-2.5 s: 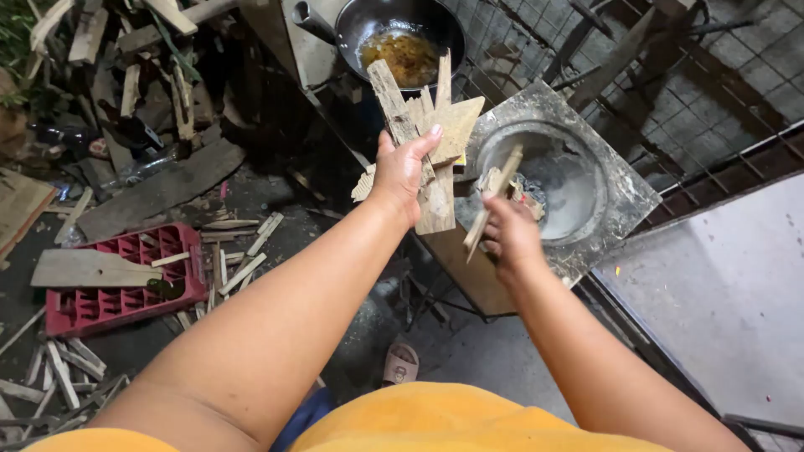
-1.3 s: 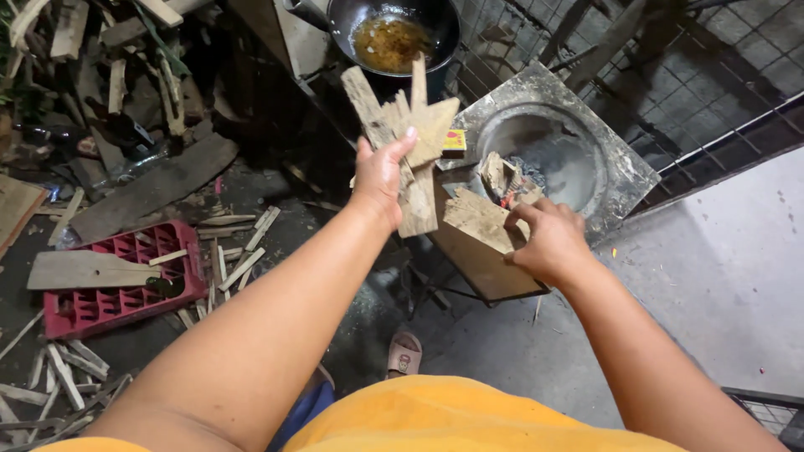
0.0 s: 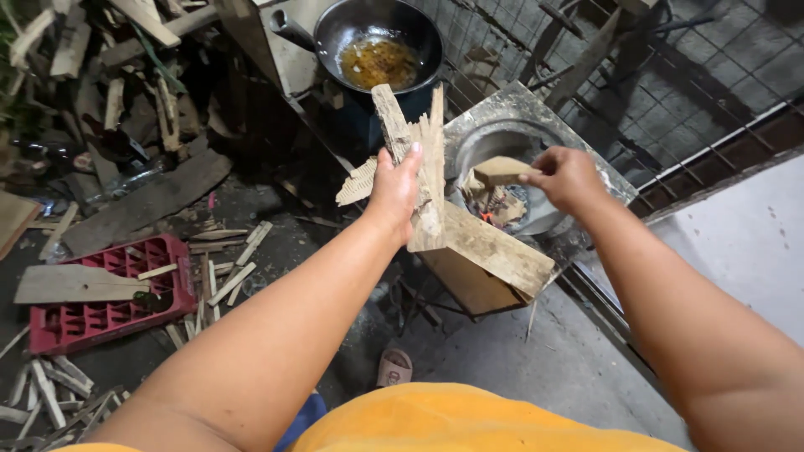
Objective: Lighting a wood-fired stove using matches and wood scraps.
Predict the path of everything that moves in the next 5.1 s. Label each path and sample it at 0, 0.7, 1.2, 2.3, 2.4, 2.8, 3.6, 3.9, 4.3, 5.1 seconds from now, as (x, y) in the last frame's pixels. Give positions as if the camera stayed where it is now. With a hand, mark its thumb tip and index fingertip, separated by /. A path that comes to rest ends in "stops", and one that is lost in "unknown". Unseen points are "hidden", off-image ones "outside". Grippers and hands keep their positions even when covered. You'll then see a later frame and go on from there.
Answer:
rough gray wooden stick: (396, 132) (396, 131) (431, 133) (484, 121) (515, 111) (503, 191) (522, 198) stops
short flat wooden slat: (427, 195) (424, 195) (446, 201) (471, 205) (459, 188) (446, 180) (455, 184) (468, 177) (510, 174) (331, 186)
long pointed wooden stick: (435, 148) (439, 157) (459, 161) (472, 166) (458, 164) (444, 148) (460, 151) (461, 142) (451, 147) (330, 170)
left hand: (418, 144)/(413, 139) (421, 148)/(404, 147) (445, 155)/(438, 150) (466, 139)/(460, 135) (469, 160)/(451, 138) (451, 163)/(433, 134) (455, 168)/(441, 145) (463, 158)/(453, 134) (461, 163)/(434, 120) (361, 160)/(356, 169)
right hand: (522, 179)/(536, 171) (526, 177)/(545, 172) (516, 191)/(535, 186) (472, 171)/(476, 161) (500, 158)/(505, 146) (524, 218)/(539, 208) (512, 175)/(516, 166) (452, 204)/(470, 185) (509, 174)/(502, 172) (357, 194)/(359, 225)

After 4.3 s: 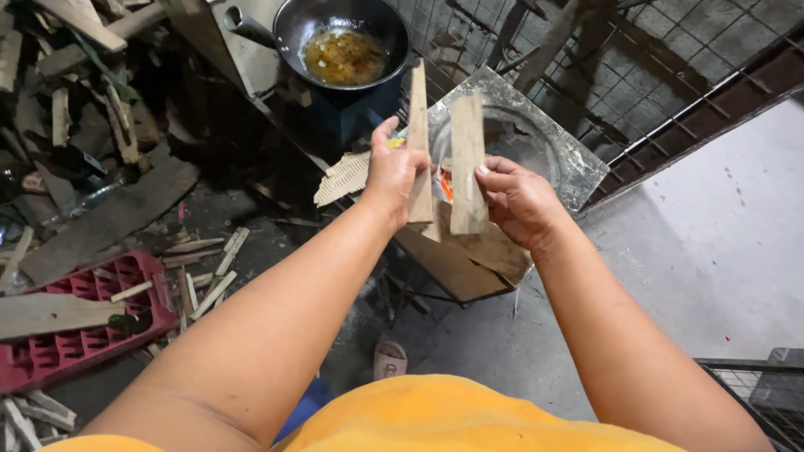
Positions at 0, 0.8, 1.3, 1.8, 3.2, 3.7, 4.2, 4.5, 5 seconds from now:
wide wooden plank with jagged end: (482, 245) (482, 245) (482, 245) (482, 245) (482, 245) (482, 245) (482, 245) (554, 202) (553, 180)
short flat wooden slat: (469, 164) (316, 183) (281, 202) (376, 171) (514, 193) (506, 178) (554, 152) stops
long pointed wooden stick: (418, 144) (297, 177) (269, 171) (408, 187) (504, 153) (488, 141) (494, 102) (581, 138) (605, 174)
left hand: (429, 159)/(398, 119) (327, 164)/(324, 173) (302, 169)/(295, 161) (376, 203)/(386, 190) (506, 196)/(502, 174) (492, 180)/(478, 152) (527, 94)/(500, 90) (503, 233)/(517, 185) (482, 228)/(505, 174)
right hand: (476, 166)/(469, 165) (326, 198)/(332, 229) (305, 202)/(303, 211) (366, 219)/(371, 233) (507, 183)/(505, 178) (510, 190)/(520, 184) (486, 166)/(487, 151) (574, 185)/(588, 173) (587, 215)/(603, 208)

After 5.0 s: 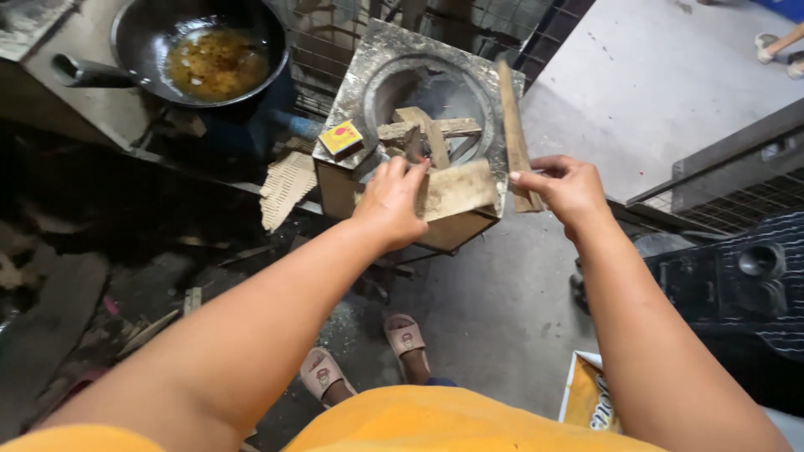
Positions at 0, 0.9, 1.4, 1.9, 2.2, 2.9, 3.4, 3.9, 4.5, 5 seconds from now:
wide wooden plank with jagged end: (440, 195) (367, 125) (400, 137) (459, 198) (474, 210) (481, 180) (472, 171) (473, 171) (468, 172) (458, 167)
long pointed wooden stick: (516, 136) (425, 183) (409, 196) (413, 173) (417, 150) stops
left hand: (420, 222)/(425, 163) (391, 168)/(358, 119) (395, 190)/(382, 128) (436, 212)/(475, 174) (445, 219)/(447, 194) (467, 217)/(460, 200) (466, 212)/(449, 188) (468, 204)/(449, 186) (466, 203)/(453, 190) (455, 207)/(447, 190)
right hand: (513, 179)/(527, 166) (423, 204)/(432, 213) (432, 179)/(434, 184) (478, 209)/(459, 193) (479, 217)/(470, 210) (477, 192)/(482, 180) (469, 184)/(469, 175) (472, 189)/(475, 181) (469, 189)/(485, 173) (461, 193)/(476, 174)

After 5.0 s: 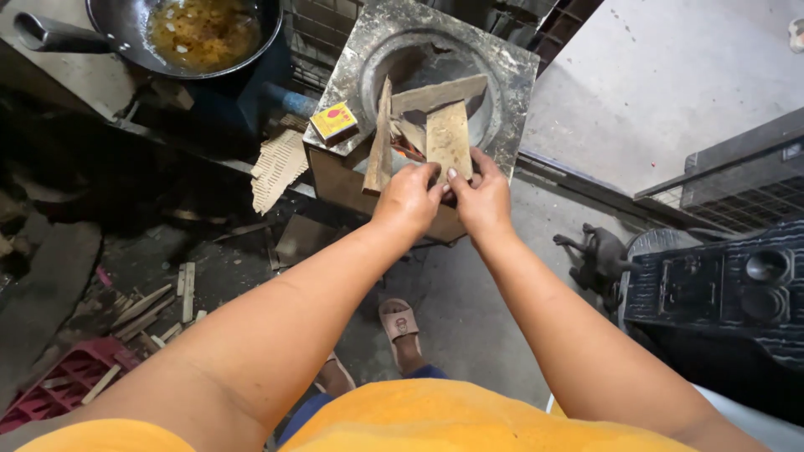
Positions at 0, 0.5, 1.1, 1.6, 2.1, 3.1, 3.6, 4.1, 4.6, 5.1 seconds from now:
wide wooden plank with jagged end: (448, 143) (436, 147) (410, 175) stops
rough gray wooden stick: (438, 95) (438, 95) (441, 121) (436, 118) (441, 120) (415, 115) (406, 117) (403, 114) stops
long pointed wooden stick: (379, 138) (379, 138) (371, 160) (377, 156) (393, 150) (385, 132) (381, 136) (375, 136) (341, 175) (347, 170)
left hand: (445, 186)/(436, 168) (426, 188)/(418, 164) (390, 202)/(367, 171) (389, 200)/(380, 168) (382, 194)/(382, 166) (373, 185)/(369, 162) (365, 187)/(363, 171) (370, 190)/(360, 161) (336, 228)/(322, 199) (341, 218)/(327, 189)
right hand: (452, 171)/(469, 150) (444, 177)/(456, 153) (426, 142)/(431, 134) (456, 124)/(460, 122) (462, 120)/(461, 117) (466, 114)/(451, 100) (462, 133)/(443, 108) (449, 118)/(439, 98) (452, 119)/(443, 90) (453, 117)/(440, 91)

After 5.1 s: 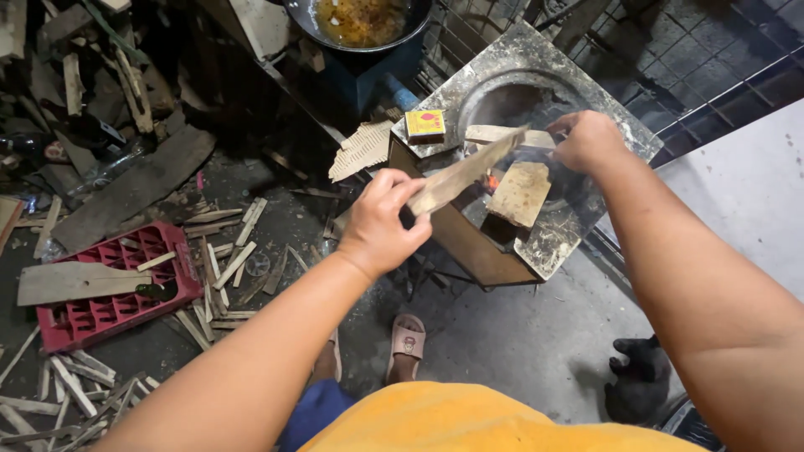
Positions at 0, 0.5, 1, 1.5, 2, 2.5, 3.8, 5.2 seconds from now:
long pointed wooden stick: (465, 173) (428, 195) (445, 181) (458, 161) (472, 163) (468, 162) (452, 138) (452, 138)
torn corrugated cardboard piece: (361, 149) (361, 149) (361, 149) (361, 149) (361, 149) (361, 149) (361, 149) (285, 83)
left hand: (424, 215)/(422, 184) (392, 235)/(388, 207) (429, 210)/(428, 183) (443, 191)/(443, 164) (448, 194)/(452, 176) (448, 195)/(454, 173) (399, 160)/(408, 140) (301, 70)/(301, 67)
right hand: (555, 158)/(551, 130) (552, 159)/(564, 129) (545, 158)/(552, 134) (554, 158)/(547, 145) (541, 155)/(534, 137) (517, 160)/(521, 127) (417, 183)/(418, 175) (334, 154)/(344, 146)

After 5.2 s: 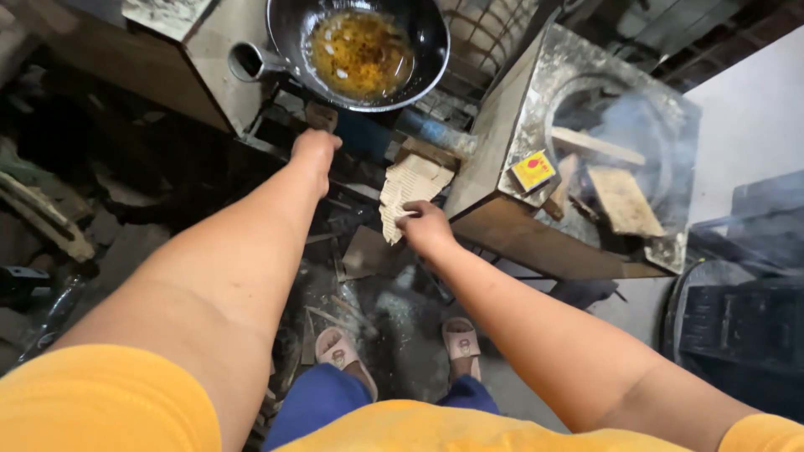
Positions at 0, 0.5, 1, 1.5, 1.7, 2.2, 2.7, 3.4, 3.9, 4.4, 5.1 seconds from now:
torn corrugated cardboard piece: (411, 192) (411, 200) (391, 182) (388, 218) (394, 209) (396, 204) (403, 188) (401, 202) (396, 272) (402, 269) (400, 263)
left hand: (340, 139)/(333, 133) (348, 143)/(342, 141) (374, 203)/(365, 202) (373, 217)/(377, 212) (386, 207)/(388, 202) (398, 203)/(385, 211) (409, 219)/(397, 218) (401, 185)/(408, 201) (430, 201)/(413, 195) (433, 180)/(428, 195) (362, 149)/(368, 168)
right hand: (396, 220)/(400, 208) (398, 233)/(401, 239) (382, 226)/(378, 227) (396, 259)/(413, 253) (389, 240)/(408, 241) (390, 246)/(403, 244) (415, 222)/(424, 212) (417, 236)/(409, 211) (441, 225)/(439, 226) (443, 210)/(447, 218) (478, 229)/(469, 221)

